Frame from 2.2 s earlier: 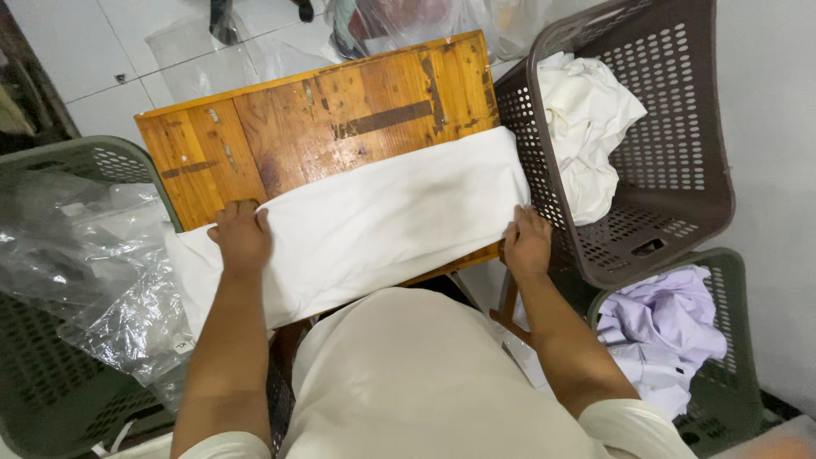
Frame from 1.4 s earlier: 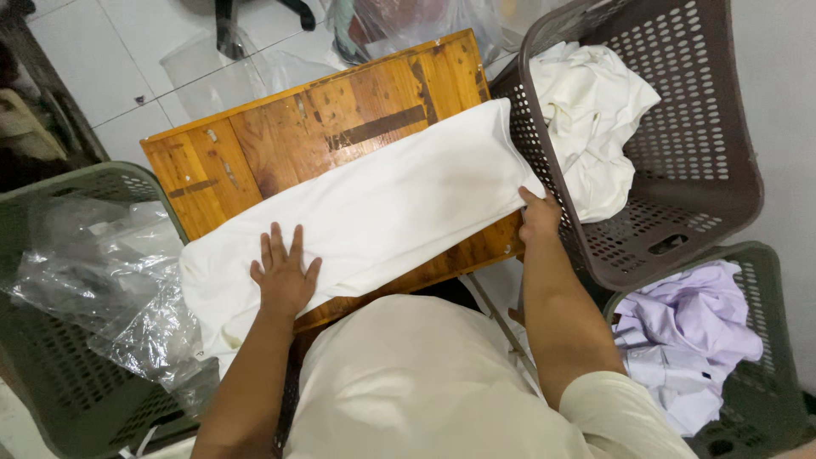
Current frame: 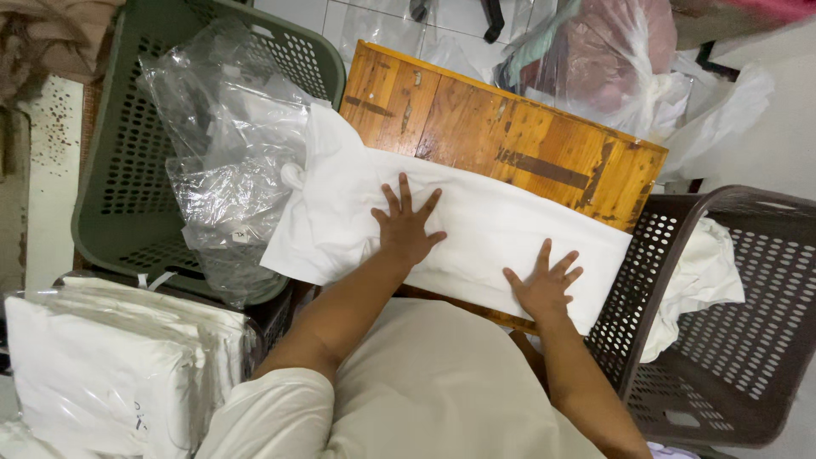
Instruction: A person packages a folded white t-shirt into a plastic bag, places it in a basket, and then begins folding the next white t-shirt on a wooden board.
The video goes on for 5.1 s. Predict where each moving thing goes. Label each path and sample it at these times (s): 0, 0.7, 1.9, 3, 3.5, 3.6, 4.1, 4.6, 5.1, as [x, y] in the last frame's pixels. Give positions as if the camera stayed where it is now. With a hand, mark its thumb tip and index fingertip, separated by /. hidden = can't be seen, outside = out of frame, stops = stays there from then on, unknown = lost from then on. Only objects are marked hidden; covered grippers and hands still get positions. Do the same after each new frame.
white t-shirt: [440, 232] [444, 227] [453, 225] [447, 201] [441, 209] [440, 209] [440, 214] [450, 215] [451, 216]
left hand: [444, 233]/[436, 191] [366, 190]/[344, 174] [348, 120]/[346, 124] [357, 199]/[339, 197] [355, 175]/[357, 186] [351, 178]/[354, 187] [344, 184]/[333, 190] [369, 138]/[362, 118] [337, 114]/[335, 115]
right hand: [506, 269]/[549, 242] [458, 286]/[466, 253] [506, 206]/[513, 187] [420, 260]/[410, 216] [430, 257]/[419, 250] [429, 258]/[418, 250] [422, 275]/[413, 268] [517, 207]/[530, 181] [542, 186]/[551, 182]

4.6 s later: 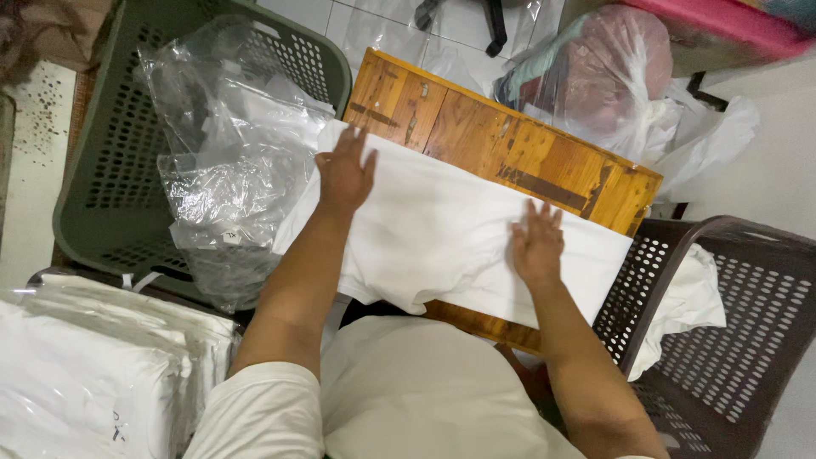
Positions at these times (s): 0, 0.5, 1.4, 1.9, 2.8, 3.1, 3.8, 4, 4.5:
white t-shirt: [449, 232] [449, 231] [439, 212] [438, 219] [445, 228] [451, 229] stops
left hand: [373, 151]/[367, 130] [339, 123]/[338, 123] [368, 170]/[365, 146] [368, 238]/[369, 214] [381, 232]/[379, 209] [370, 231]/[371, 230] [368, 245]/[386, 243] [378, 244]/[387, 260] [394, 241]/[381, 221]
right hand: [515, 227]/[529, 202] [539, 206]/[548, 203] [424, 242]/[423, 216] [433, 287]/[415, 270] [436, 287]/[428, 276] [462, 287]/[461, 267] [435, 300]/[438, 261] [428, 282]/[436, 254] [455, 257]/[461, 238]

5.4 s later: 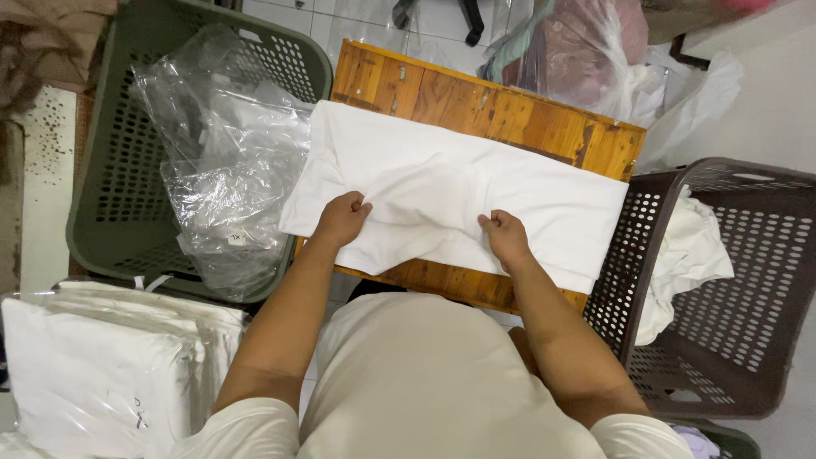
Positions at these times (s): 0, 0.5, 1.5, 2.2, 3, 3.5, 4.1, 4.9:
white t-shirt: [449, 199] [453, 196] [455, 200] [455, 200] [441, 202] [435, 199] [431, 197] [437, 187]
left hand: [367, 205]/[364, 207] [384, 215]/[372, 199] [380, 205]/[369, 196] [370, 227]/[360, 222] [335, 246]/[321, 245] [349, 223]/[341, 213] [368, 192]/[355, 197] [336, 179]/[309, 170]
right hand: [483, 218]/[485, 220] [484, 213]/[498, 214] [485, 229]/[494, 220] [485, 239]/[496, 230] [437, 246]/[434, 233] [399, 260]/[392, 232] [407, 231]/[403, 197] [450, 151]/[445, 154]

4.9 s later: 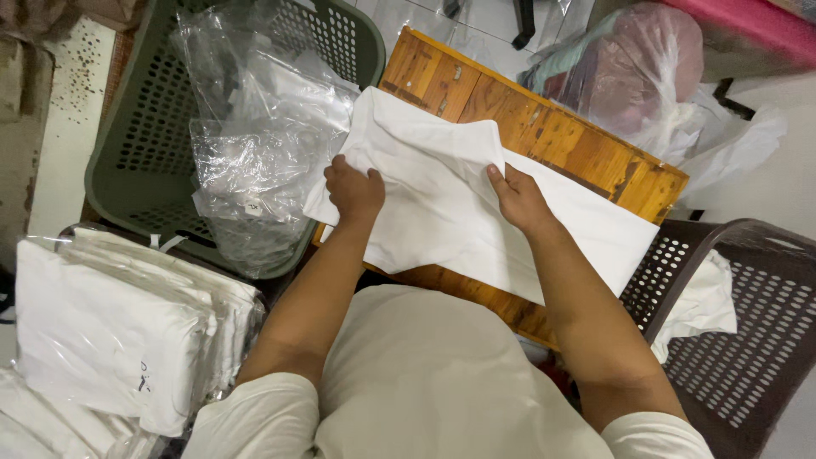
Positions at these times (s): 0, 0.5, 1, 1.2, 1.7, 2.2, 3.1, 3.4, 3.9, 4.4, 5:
left hand: [370, 174]/[344, 160] [376, 176]/[357, 169] [378, 172]/[373, 174] [372, 159]/[363, 155] [382, 142]/[391, 127] [415, 221]/[418, 213] [443, 214]/[447, 197] [415, 156]/[439, 151] [401, 156]/[421, 162] [361, 187]/[366, 186] [365, 156]/[365, 153]
right hand: [493, 169]/[486, 170] [530, 123]/[534, 130] [450, 232]/[460, 218] [440, 225]/[448, 211] [474, 181]/[476, 179] [451, 217]/[448, 207] [489, 213]/[493, 200] [476, 211]/[483, 194] [470, 217]/[468, 207] [463, 239]/[463, 217] [467, 238]/[465, 217]

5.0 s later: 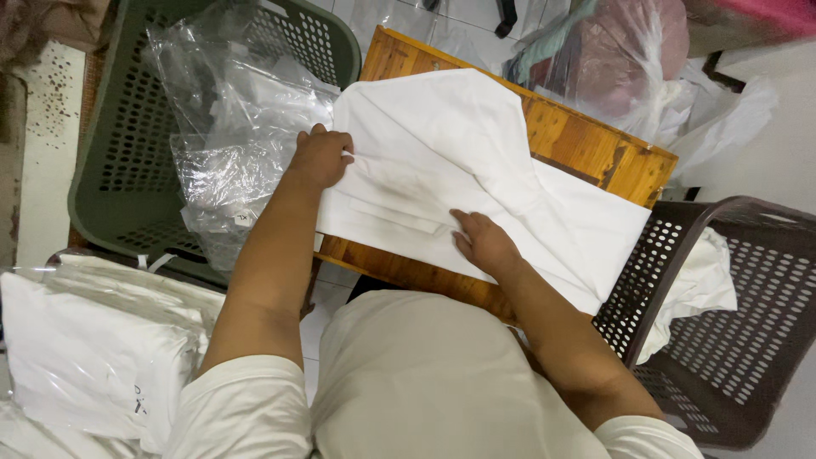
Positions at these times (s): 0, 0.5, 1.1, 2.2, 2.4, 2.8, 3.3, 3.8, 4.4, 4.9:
white t-shirt: [464, 191] [465, 195] [474, 191] [492, 211] [476, 212] [472, 210] [467, 212] [460, 213] [456, 211] [454, 205]
left hand: [348, 159]/[348, 155] [396, 216]/[389, 185] [405, 115]/[407, 96] [418, 168]/[422, 168] [389, 213]/[392, 212] [367, 235]/[370, 230] [356, 228]/[361, 223] [382, 231]/[369, 224] [366, 233]/[355, 223] [313, 195]/[308, 198]
right hand: [457, 234]/[454, 213] [439, 254]/[440, 220] [507, 174]/[535, 154] [499, 237]/[498, 224] [494, 256]/[490, 247] [490, 265]/[489, 247] [495, 265]/[489, 252] [492, 285]/[486, 257] [508, 299]/[507, 261] [508, 298]/[505, 262]

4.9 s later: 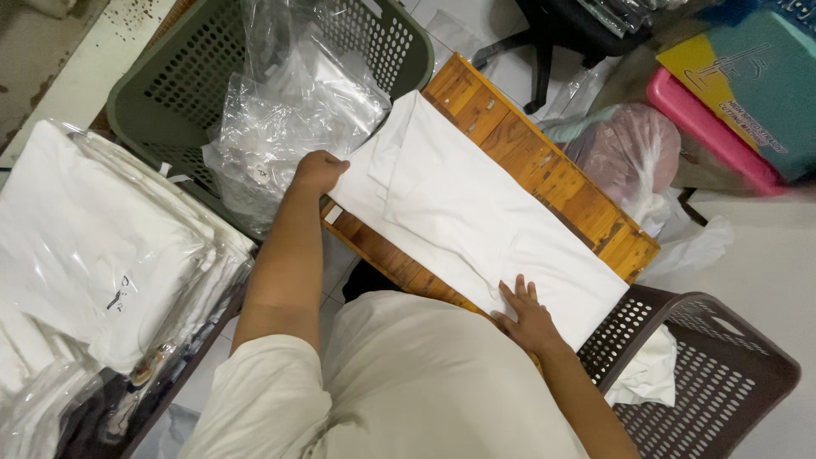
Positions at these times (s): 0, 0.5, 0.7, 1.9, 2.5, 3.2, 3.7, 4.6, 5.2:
white t-shirt: [472, 217] [468, 220] [469, 219] [483, 227] [492, 233] [499, 241] [491, 238] [490, 236] [484, 232]
left hand: [348, 166]/[339, 168] [326, 177]/[328, 160] [325, 165]/[324, 154] [385, 166]/[382, 173] [400, 199]/[394, 195] [454, 274]/[477, 252] [389, 212]/[385, 192] [396, 211]/[391, 209] [390, 209]/[389, 212]
right hand: [494, 315]/[499, 284] [496, 316]/[499, 283] [496, 316]/[499, 283] [514, 308]/[518, 293] [528, 324]/[532, 311] [487, 324]/[494, 293] [501, 297]/[506, 287] [499, 281]/[497, 277] [490, 289]/[494, 282]

